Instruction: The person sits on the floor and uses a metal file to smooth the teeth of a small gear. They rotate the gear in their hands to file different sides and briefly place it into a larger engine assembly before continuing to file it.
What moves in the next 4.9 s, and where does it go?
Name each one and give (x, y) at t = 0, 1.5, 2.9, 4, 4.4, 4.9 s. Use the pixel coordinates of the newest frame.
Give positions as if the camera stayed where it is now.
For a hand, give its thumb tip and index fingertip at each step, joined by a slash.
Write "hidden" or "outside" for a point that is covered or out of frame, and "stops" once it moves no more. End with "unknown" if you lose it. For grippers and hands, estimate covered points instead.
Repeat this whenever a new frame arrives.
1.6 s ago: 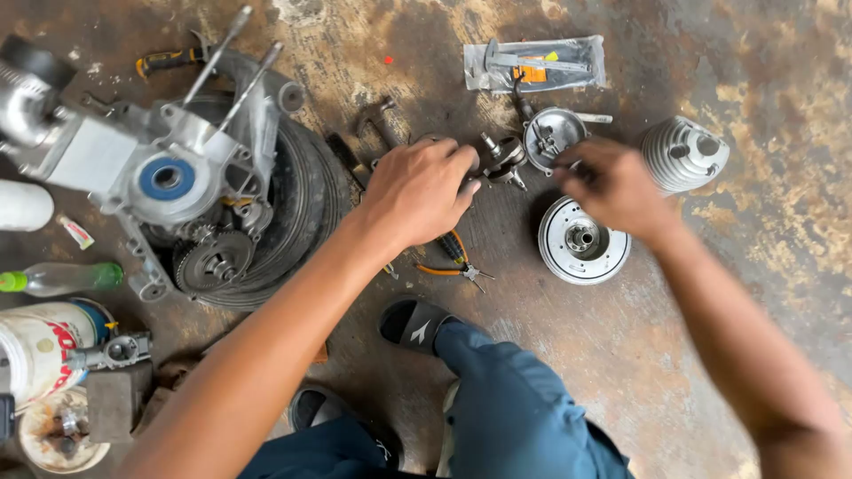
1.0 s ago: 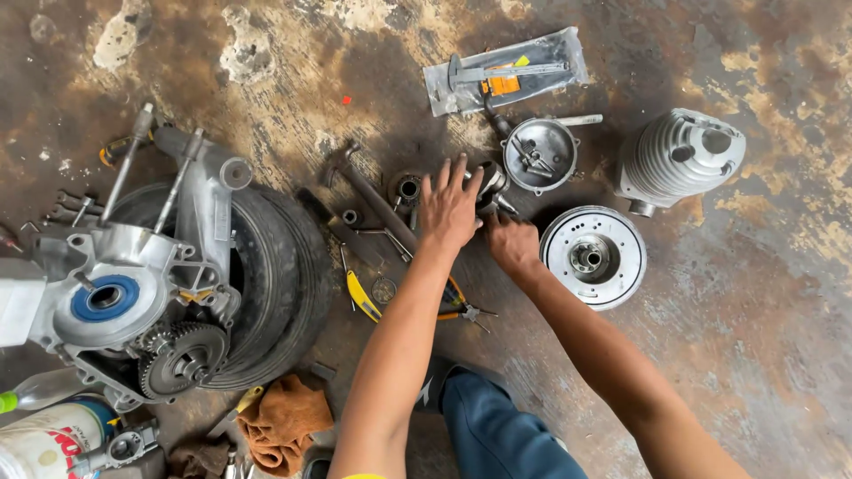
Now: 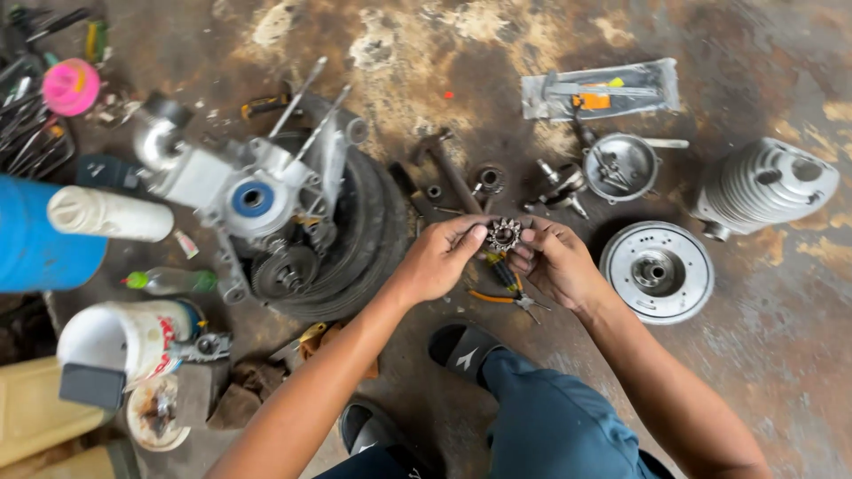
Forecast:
small metal gear: (503, 234) (176, 389) (122, 291) (512, 207) (407, 222) (306, 304)
orange rag: (324, 341) (324, 341) (256, 384) (648, 261) (682, 283) (496, 465)
left hand: (482, 235)/(494, 227) (168, 410)/(190, 385) (139, 309)/(118, 274) (517, 217)/(515, 196) (409, 234)/(410, 207) (308, 311)/(303, 288)
right hand: (524, 234)/(518, 238) (336, 317)/(335, 298) (329, 300)/(295, 264) (609, 257)/(630, 236) (585, 244)/(611, 220) (448, 237)/(453, 217)

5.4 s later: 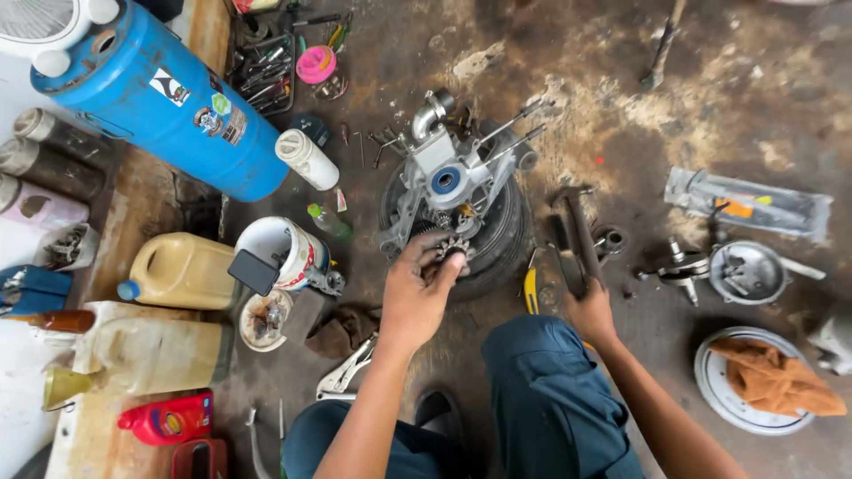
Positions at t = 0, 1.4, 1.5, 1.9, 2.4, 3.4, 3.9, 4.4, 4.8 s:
small metal gear: (453, 253) (301, 356) (306, 360) (309, 367) (300, 379) (295, 385) (287, 395) (304, 394) (305, 382)
wooden wire brush: (568, 262) (297, 355) (297, 355) (331, 364) (327, 365) (320, 378) (344, 350) (308, 385) (320, 377)
left hand: (458, 259)/(451, 236) (292, 356)/(296, 339) (300, 360)/(301, 346) (309, 360)/(308, 354) (295, 373)/(294, 370) (288, 377)/(289, 377) (274, 393)/(276, 373) (295, 389)/(292, 367) (301, 382)/(296, 366)
right hand: (568, 296)/(585, 282) (331, 374)/(309, 339) (327, 372)/(310, 341) (366, 374)/(361, 353) (364, 371)/(360, 351) (355, 382)/(354, 361) (372, 363)/(371, 338) (337, 388)/(326, 361) (355, 374)/(344, 354)

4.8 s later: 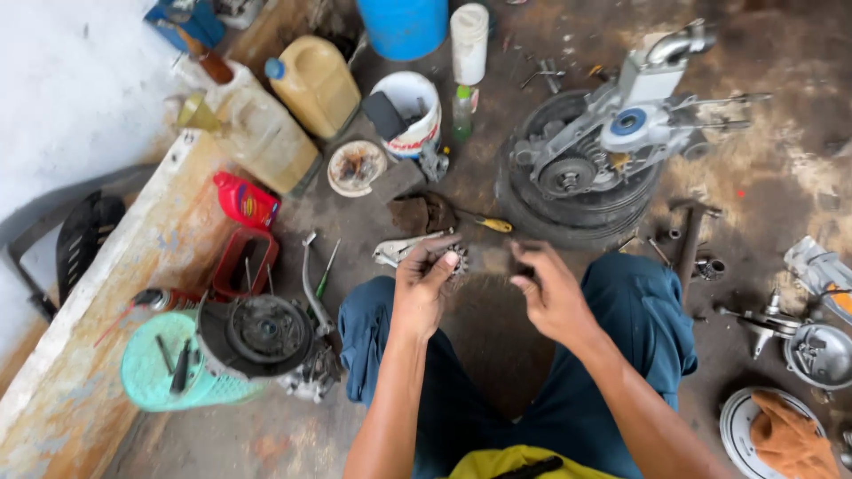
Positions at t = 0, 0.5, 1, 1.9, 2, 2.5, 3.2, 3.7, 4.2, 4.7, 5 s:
wooden wire brush: (495, 259) (497, 253) (496, 262) (517, 248) (515, 246) (512, 250) (477, 253) (525, 249) (506, 247) (498, 244) (477, 252)
left hand: (451, 257)/(452, 241) (452, 261)/(453, 243) (459, 259)/(460, 246) (452, 264)/(455, 243) (452, 264)/(455, 244) (456, 267)/(451, 252) (458, 262)/(450, 250) (456, 257)/(450, 236) (468, 273)/(454, 251) (461, 266)/(455, 241) (468, 277)/(463, 270)
right hand: (509, 277)/(512, 253) (517, 268)/(515, 246) (503, 277)/(510, 256) (517, 277)/(525, 248) (519, 284)/(526, 252) (519, 292)/(529, 251) (481, 288)/(491, 265) (521, 286)/(534, 269) (515, 278)/(521, 256) (507, 281)/(515, 253) (485, 277)/(495, 258)

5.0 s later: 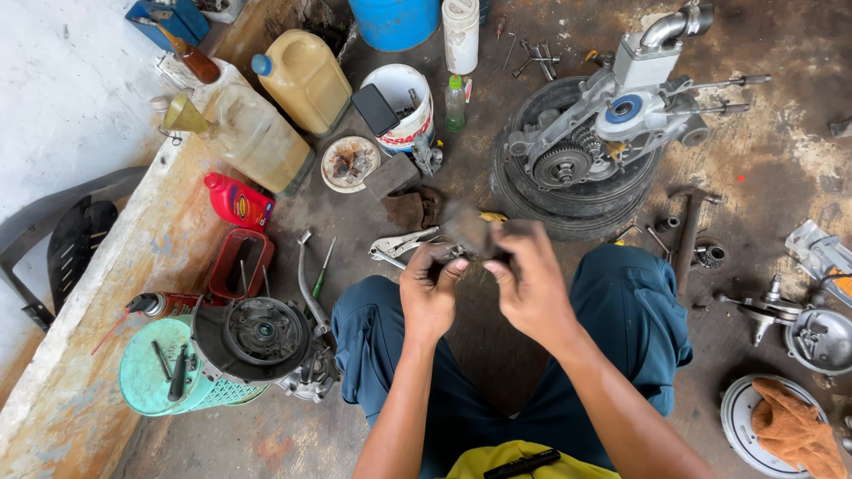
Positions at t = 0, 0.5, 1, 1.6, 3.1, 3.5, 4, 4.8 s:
small metal gear: (453, 254) (451, 237) (443, 240) (457, 249) stops
wooden wire brush: (475, 233) (500, 245) (507, 232) (495, 237) (480, 249) (494, 248) stops
left hand: (467, 259)/(462, 252) (456, 243)/(448, 246) (437, 244)/(434, 250) (450, 247)/(457, 229) (456, 245)/(469, 229) (450, 245)/(460, 227) (440, 244)/(452, 228) (449, 243)/(462, 226)
right hand: (484, 259)/(493, 239) (506, 273)/(515, 258) (507, 268)/(515, 252) (499, 281)/(508, 254) (498, 253)/(498, 241) (523, 251)/(516, 242) (513, 250)/(514, 238) (515, 244)/(509, 244)

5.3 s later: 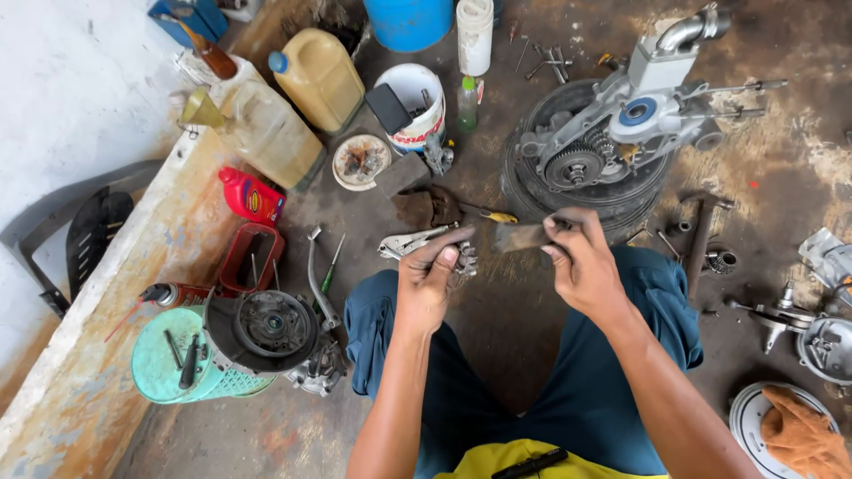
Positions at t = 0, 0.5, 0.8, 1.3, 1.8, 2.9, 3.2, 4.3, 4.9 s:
small metal gear: (463, 258) (464, 256) (464, 249) (463, 252) (470, 254) (473, 250) (474, 250) (470, 250) (481, 256)
wooden wire brush: (522, 237) (525, 229) (523, 241) (501, 252) (498, 239) (508, 242) (504, 234) (491, 230) (500, 213)
left hand: (453, 253)/(466, 237) (453, 250)/(460, 225) (460, 255)/(458, 232) (469, 257)/(463, 250) (477, 255)/(474, 250) (477, 260)/(472, 247) (482, 261)/(482, 239) (463, 245)/(472, 236) (475, 256)/(482, 248)
right hand: (548, 239)/(542, 230) (534, 265)/(544, 231) (534, 282)/(543, 244) (503, 294)/(510, 271) (500, 279)/(506, 263) (510, 281)/(521, 259) (508, 274)/(514, 257) (497, 274)/(501, 259) (508, 244)/(514, 230)

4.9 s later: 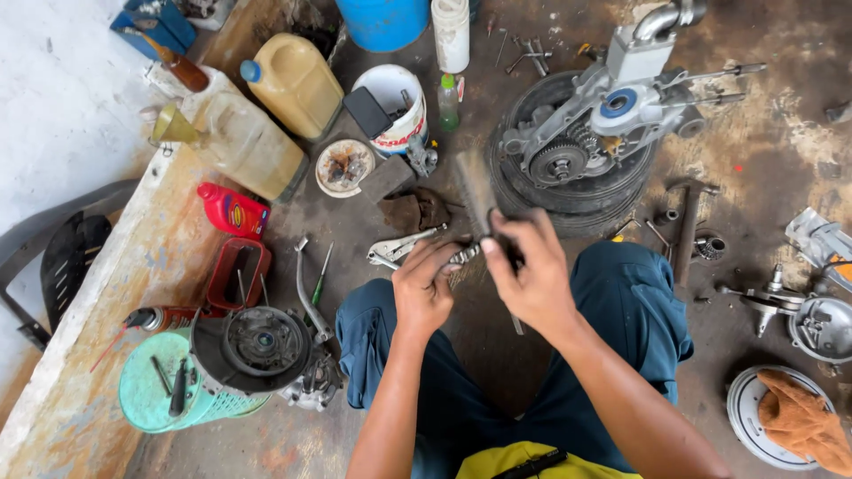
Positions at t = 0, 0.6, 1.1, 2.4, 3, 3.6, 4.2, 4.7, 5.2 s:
small metal gear: (463, 255) (459, 255) (461, 255) (465, 257) (448, 253) (442, 258) (449, 254) stops
wooden wire brush: (479, 210) (499, 226) (489, 227) (493, 242) (499, 230) (511, 217) (506, 227) (500, 230) (490, 236)
left hand: (458, 256)/(464, 247) (448, 262)/(462, 252) (464, 259)/(466, 251) (486, 274)/(468, 231) (466, 269)/(448, 230) (438, 277)/(435, 231) (440, 275)/(446, 231) (435, 269)/(442, 229) (427, 257)/(452, 234)
right hand: (489, 242)/(494, 227) (512, 267)/(516, 238) (500, 259)/(506, 216) (505, 244)/(502, 228) (506, 238)/(508, 216) (526, 248)/(523, 210) (514, 259)/(516, 219) (511, 261)/(514, 221) (509, 258)/(507, 221)

